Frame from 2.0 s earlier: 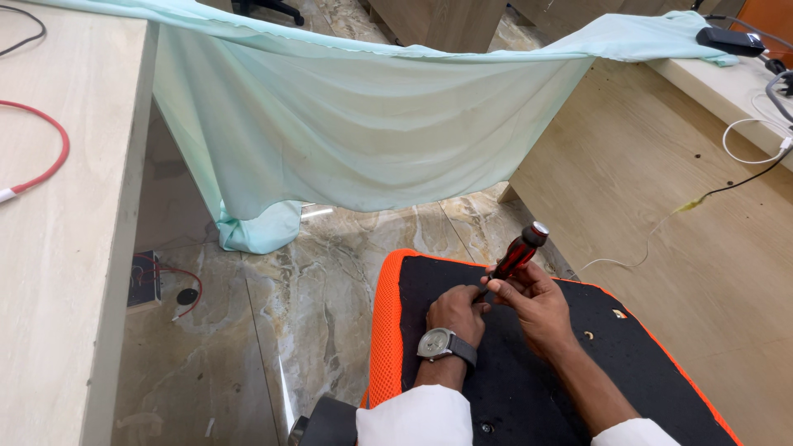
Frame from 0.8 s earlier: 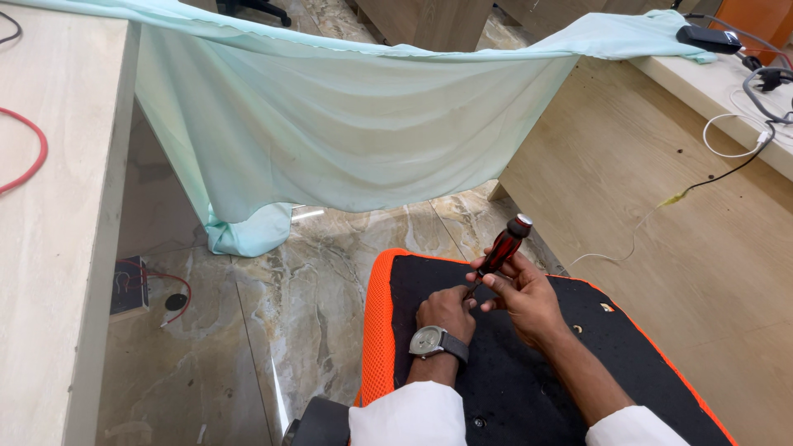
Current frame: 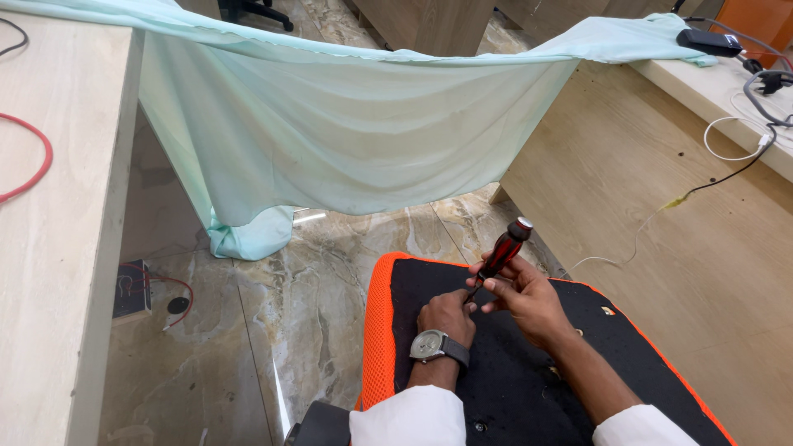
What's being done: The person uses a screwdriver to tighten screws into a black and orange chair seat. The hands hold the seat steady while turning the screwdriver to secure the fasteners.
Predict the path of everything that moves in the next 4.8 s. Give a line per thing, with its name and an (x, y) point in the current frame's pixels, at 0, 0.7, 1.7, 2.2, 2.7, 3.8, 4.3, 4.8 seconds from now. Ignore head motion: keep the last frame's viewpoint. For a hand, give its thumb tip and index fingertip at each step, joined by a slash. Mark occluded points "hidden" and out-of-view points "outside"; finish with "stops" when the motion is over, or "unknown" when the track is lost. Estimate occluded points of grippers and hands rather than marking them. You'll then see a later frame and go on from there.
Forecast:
red and black screwdriver: (501, 255) (502, 253) (500, 254) (499, 254) (499, 252) (488, 249) (492, 249) (564, 287)
left hand: (471, 303)/(469, 303) (471, 304)/(468, 299) (471, 303)/(470, 298) (469, 304)/(470, 297) (472, 303)/(472, 295) (470, 305)/(468, 301) (468, 307)/(465, 297) (466, 324)/(467, 314)
right hand: (489, 281)/(486, 255) (489, 275)/(487, 255) (488, 277)/(484, 252) (484, 278)/(482, 256) (481, 269)/(481, 250) (475, 269)/(472, 247) (476, 268)/(476, 252) (553, 275)/(551, 290)

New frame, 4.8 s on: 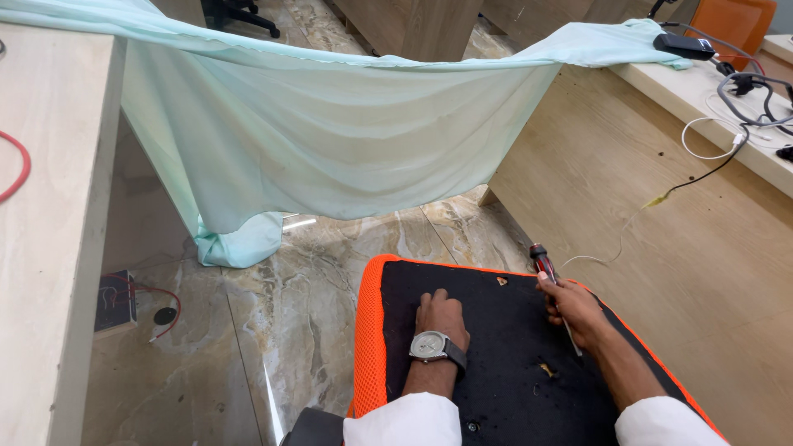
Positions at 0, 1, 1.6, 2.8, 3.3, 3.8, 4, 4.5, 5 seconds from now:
red and black screwdriver: (551, 285) (506, 263) (502, 259) (477, 256) (492, 254) (491, 253) (486, 253) (494, 257) (502, 260)
left hand: (456, 324)/(457, 314) (483, 344)/(472, 335) (456, 317)/(458, 307) (456, 303)/(462, 302) (457, 301)/(463, 298) (456, 303)/(460, 296) (460, 305)/(456, 296) (460, 300)/(463, 295) (464, 307)/(458, 300)
right hand: (540, 273)/(539, 288) (496, 271)/(493, 252) (481, 284)/(482, 265) (456, 240)/(466, 260) (471, 273)/(475, 250) (473, 276)/(475, 251) (474, 278)/(472, 253) (477, 277)/(477, 258) (477, 280)/(479, 261)

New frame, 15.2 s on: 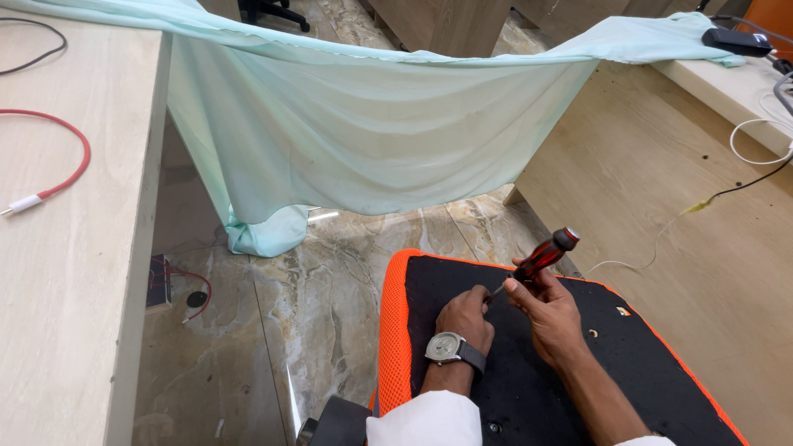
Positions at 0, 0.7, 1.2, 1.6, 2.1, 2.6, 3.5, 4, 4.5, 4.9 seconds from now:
red and black screwdriver: (533, 264) (532, 266) (547, 289) (555, 322) (559, 316) (553, 329) (565, 329) (556, 300) stops
left hand: (479, 308)/(484, 300) (482, 303)/(485, 300) (475, 314)/(487, 307) (478, 321)/(478, 318) (500, 319)/(512, 311) (495, 319)/(507, 316) (497, 321)/(503, 318) (488, 308)/(497, 302) (486, 310)/(500, 302) (486, 315)/(483, 311)
right hand: (511, 284)/(515, 261) (508, 289)/(515, 261) (521, 300)/(518, 286) (521, 329)/(521, 312) (534, 315)/(545, 312) (570, 325)/(573, 325) (576, 348)/(578, 324) (564, 303)/(584, 284) (565, 306)/(581, 282) (564, 313)/(577, 281)

